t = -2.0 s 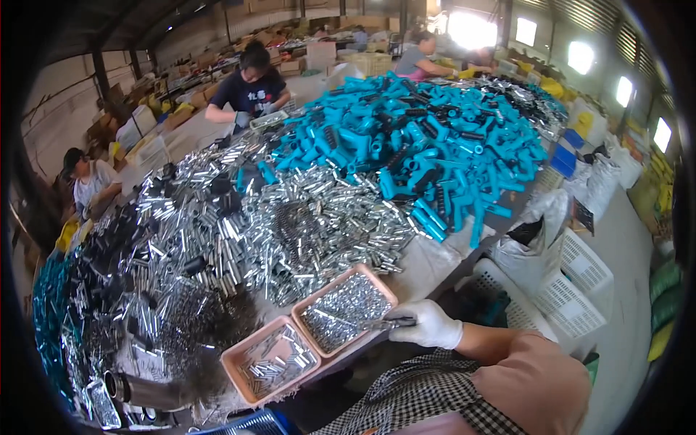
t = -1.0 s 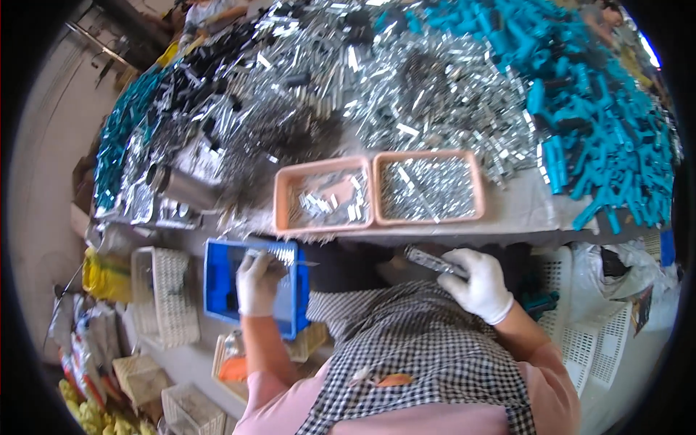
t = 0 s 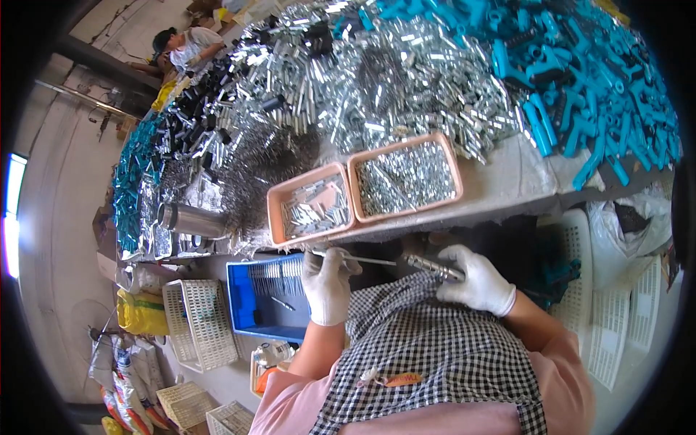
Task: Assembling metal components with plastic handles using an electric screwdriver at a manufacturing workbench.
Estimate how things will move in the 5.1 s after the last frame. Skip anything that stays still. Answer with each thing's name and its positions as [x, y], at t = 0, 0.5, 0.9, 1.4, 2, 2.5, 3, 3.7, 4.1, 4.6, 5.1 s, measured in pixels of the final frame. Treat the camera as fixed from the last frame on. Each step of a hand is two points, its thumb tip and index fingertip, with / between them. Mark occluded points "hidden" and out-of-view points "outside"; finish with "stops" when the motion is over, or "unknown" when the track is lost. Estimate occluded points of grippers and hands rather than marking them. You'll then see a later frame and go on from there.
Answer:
silver metal cylinder assembly: [434, 268] [444, 258] [455, 262] [444, 260] [444, 258] [444, 261] [446, 266] [435, 267] [440, 270] [444, 271] [458, 245]
thin metal plunger rod: [357, 259] [360, 253] [362, 256] [375, 252] [374, 245] [371, 249] [375, 255] [395, 259] [400, 264] [397, 263] [376, 254]
left hand: [333, 252]/[332, 246] [343, 245]/[341, 243] [341, 247]/[341, 245] [341, 242]/[349, 246] [342, 238]/[353, 238] [330, 241]/[345, 246] [335, 246]/[348, 248] [377, 251]/[389, 252] [383, 253]/[393, 259] [376, 254]/[390, 255] [341, 248]/[356, 248]
right hand: [437, 295]/[444, 258] [454, 277]/[455, 257] [459, 281]/[465, 262] [449, 273]/[453, 255] [449, 270]/[453, 255] [451, 275]/[456, 258] [452, 278]/[458, 260] [442, 279]/[447, 260] [448, 282]/[452, 264] [453, 282]/[457, 265] [462, 268]/[458, 250]

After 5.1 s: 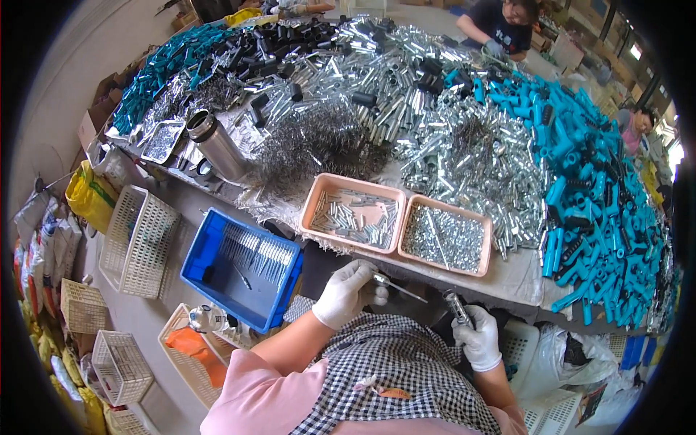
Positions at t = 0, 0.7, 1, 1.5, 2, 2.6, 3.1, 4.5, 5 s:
silver metal cylinder assembly: [458, 310] [466, 225] [462, 221] [463, 222] [464, 223] [482, 221] [486, 225] [492, 230] [492, 226]
thin metal plunger rod: [395, 286] hidden hidden hidden hidden hidden [455, 213] [380, 189] [380, 189]
pink tray of metal pins: [353, 213] [353, 213] [353, 213] [353, 213] [353, 213] [353, 213] [353, 213] [346, 231] [348, 230]
left hand: [367, 265]/[378, 272] [431, 198]/[434, 205] [432, 200]/[432, 209] [430, 201]/[431, 208] [432, 200]/[434, 210] [438, 189]/[442, 200] [441, 195]/[446, 202] [338, 272]/[339, 252] [337, 276]/[333, 240]
right hand: [454, 329]/[455, 314] [456, 233]/[458, 218] [452, 238]/[458, 218] [452, 239]/[460, 218] [454, 239]/[460, 220] [472, 232]/[469, 210] [474, 233]/[472, 214] [481, 247]/[485, 227] [480, 241]/[483, 221]

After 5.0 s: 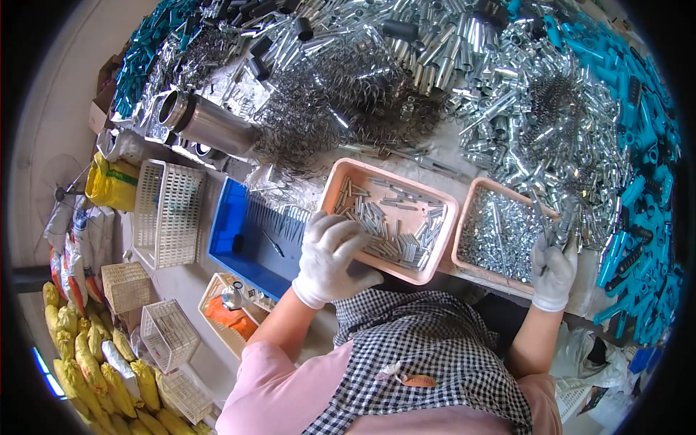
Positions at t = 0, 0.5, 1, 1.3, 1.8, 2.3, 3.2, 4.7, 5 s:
silver metal cylinder assembly: [564, 228] [557, 222] [555, 219] [550, 223] [552, 225] [548, 218] [546, 218] [549, 222] [552, 225]
pink tray of metal pins: [388, 221] [357, 232] [396, 198] [400, 181] [397, 174] [395, 173] [394, 171] [397, 174] [401, 173]
left hand: [374, 276]/[368, 239] [360, 279]/[353, 269] [396, 250]/[391, 239] [410, 230]/[403, 217] [407, 222]/[394, 216] [407, 219]/[396, 217] [399, 218]/[390, 213] [407, 222]/[395, 220] [408, 222]/[397, 218]
right hand: [548, 247]/[554, 216] [542, 242]/[545, 217] [541, 235]/[541, 205] [538, 232]/[543, 207] [535, 234]/[538, 217] [532, 233]/[536, 215] [533, 230]/[530, 210] [534, 236]/[538, 220] [537, 239]/[539, 221]

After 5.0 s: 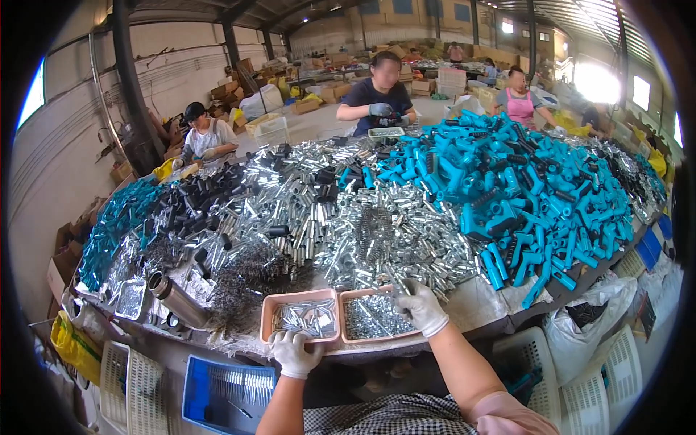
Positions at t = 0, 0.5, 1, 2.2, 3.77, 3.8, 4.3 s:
silver metal cylinder assembly: [400, 286] [405, 290] [410, 294] [423, 282] [421, 280] stops
left hand: [318, 344]/[307, 342] [318, 350]/[308, 347] [307, 340]/[301, 319] [253, 364]/[252, 360] [267, 392]/[267, 388] [253, 384]/[249, 381] [198, 303]/[164, 305]
right hand: [394, 300]/[393, 291] [393, 300]/[391, 289] [410, 308]/[406, 295] [419, 300]/[417, 289] [420, 286]/[418, 277] stops

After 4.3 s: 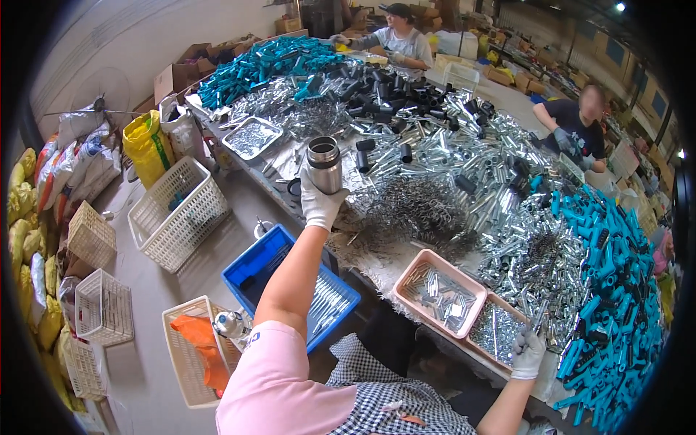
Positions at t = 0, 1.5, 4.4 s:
left hand: [347, 191]/[305, 168] [345, 195]/[316, 163] [306, 285]/[304, 287]
right hand: [528, 332]/[531, 321] [537, 337]/[537, 330] [540, 342]/[536, 333]

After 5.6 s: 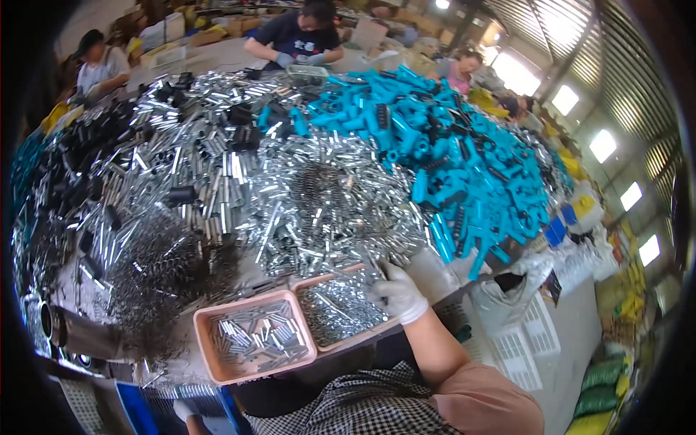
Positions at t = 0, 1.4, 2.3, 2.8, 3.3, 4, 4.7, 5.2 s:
silver metal cylinder assembly: [375, 269] [370, 268] [386, 354] [394, 359] [376, 361] [374, 369] [382, 363] [376, 361]
thin metal plunger rod: hidden hidden [388, 383] [389, 383] [379, 382] [362, 390] [363, 384] [353, 376]
left hand: [185, 392]/[186, 394] [200, 406]/[188, 405] [380, 387]/[384, 385] [378, 388]/[385, 386] [366, 383]/[371, 383] [364, 394]/[358, 387] [370, 385]/[360, 377] [352, 375]/[343, 364]
right hand: [375, 289]/[365, 266] [370, 291]/[358, 267] [400, 379]/[378, 364] [407, 381]/[391, 365] [390, 381]/[375, 363] [388, 387]/[375, 367] [393, 383]/[380, 367] [383, 383]/[375, 368]

